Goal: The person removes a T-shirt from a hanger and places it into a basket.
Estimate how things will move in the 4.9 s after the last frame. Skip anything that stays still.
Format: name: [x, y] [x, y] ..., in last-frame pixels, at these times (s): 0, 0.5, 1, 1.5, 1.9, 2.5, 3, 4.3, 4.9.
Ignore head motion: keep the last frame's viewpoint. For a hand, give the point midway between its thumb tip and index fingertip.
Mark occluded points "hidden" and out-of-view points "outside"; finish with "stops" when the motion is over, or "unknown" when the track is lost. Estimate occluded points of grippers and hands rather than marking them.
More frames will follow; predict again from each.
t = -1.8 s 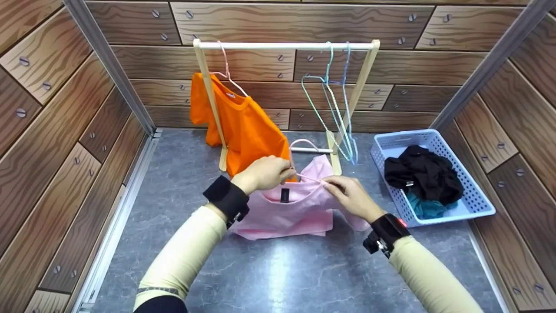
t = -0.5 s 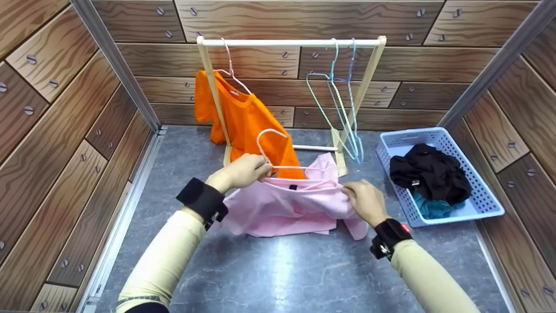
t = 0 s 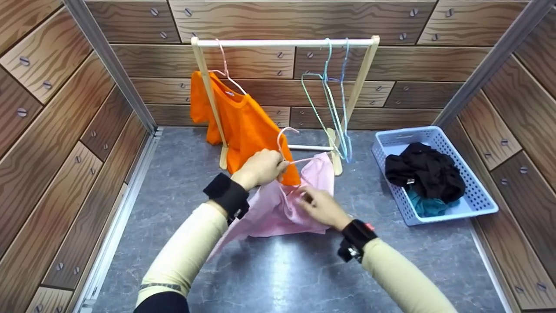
pink T-shirt: [282, 211] [301, 201] [301, 215] [289, 230] [291, 228] [291, 228] [291, 228] [308, 230] [324, 232]
pink wire hanger: [287, 165] [290, 161] [298, 163] [299, 148] [305, 106] [307, 100] [304, 103] stops
left hand: [295, 172] [297, 166] [304, 157] [308, 130] [316, 93] [315, 90] [304, 113] [266, 208] [264, 207]
right hand: [304, 201] [284, 219] [285, 251] [304, 247] [318, 243] [320, 243] [306, 231] [319, 232] [346, 219]

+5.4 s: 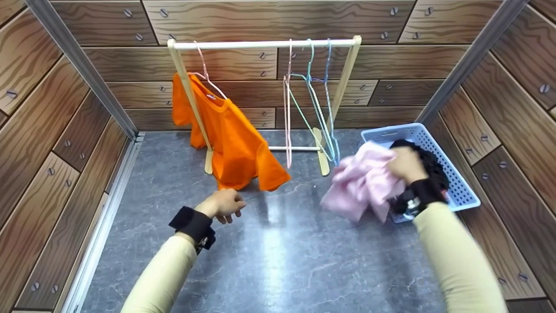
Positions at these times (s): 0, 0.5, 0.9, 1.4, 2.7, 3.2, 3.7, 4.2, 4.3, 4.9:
pink T-shirt: [365, 181] [412, 148] [417, 159] [407, 179] stops
orange T-shirt: [231, 135] [231, 135] [231, 135] [231, 135] [231, 135] [233, 148] [232, 153] [225, 152] [221, 153] [206, 164]
pink wire hanger: [208, 81] [208, 81] [208, 81] [208, 81] [208, 81] [208, 81] [208, 82] [219, 76] stops
left hand: [254, 210] [249, 211] [249, 214] [250, 215] [252, 150] [251, 130] [250, 124] [251, 117] [247, 115] [226, 130]
right hand: [394, 168] [417, 143] [409, 181] [411, 190] [363, 186] [341, 203] [339, 211] [339, 211] [338, 212] [334, 214]

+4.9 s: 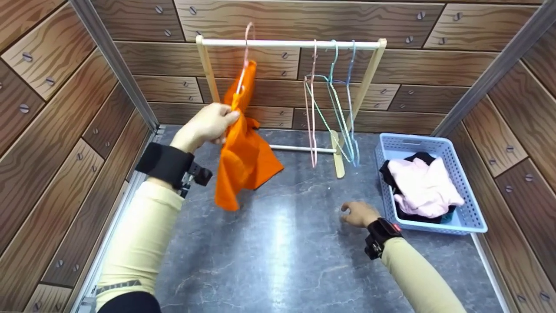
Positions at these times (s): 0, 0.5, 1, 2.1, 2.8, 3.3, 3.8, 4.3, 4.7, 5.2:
orange T-shirt: [243, 150] [234, 164] [234, 172] [272, 183] [278, 184] [279, 184] [278, 187] [277, 192] [278, 192] [280, 204]
pink wire hanger: [243, 74] [250, 117] [248, 149] [280, 165] [273, 168] [268, 170] [267, 170] [268, 172] [271, 172] [269, 176]
left hand: [247, 126] [225, 153] [212, 173] [265, 173] [263, 174] [258, 177] [255, 177] [264, 180] [274, 179] [272, 169]
right hand: [347, 217] [349, 219] [345, 199] [335, 191] [345, 194] [349, 197] [345, 196] [316, 199] [273, 214] [255, 234]

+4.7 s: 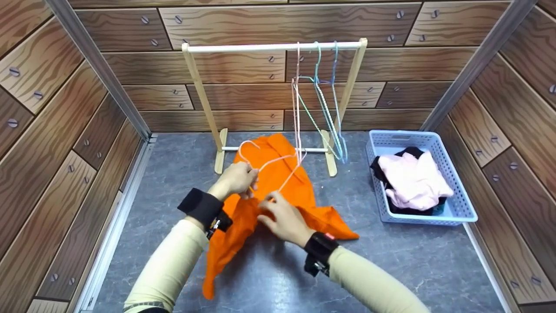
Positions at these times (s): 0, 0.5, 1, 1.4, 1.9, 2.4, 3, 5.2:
orange T-shirt: [271, 193] [273, 204] [269, 211] [264, 209] [264, 209] [264, 209] [264, 209] hidden
pink wire hanger: [263, 174] [262, 178] [250, 174] [245, 154] [264, 99] [271, 102] [279, 106] [279, 106]
left hand: [266, 180] [264, 171] [258, 158] [261, 133] [273, 80] [277, 94] [259, 131] [248, 188]
right hand: [267, 214] [250, 236] [262, 248] [289, 243] [304, 240] [309, 239] [303, 234] unknown

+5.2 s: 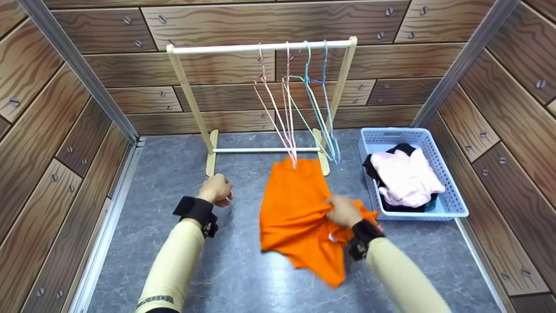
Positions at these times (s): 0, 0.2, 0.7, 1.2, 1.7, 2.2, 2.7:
orange T-shirt: hidden [315, 207] [365, 170] [418, 139] [410, 164] [413, 163] hidden

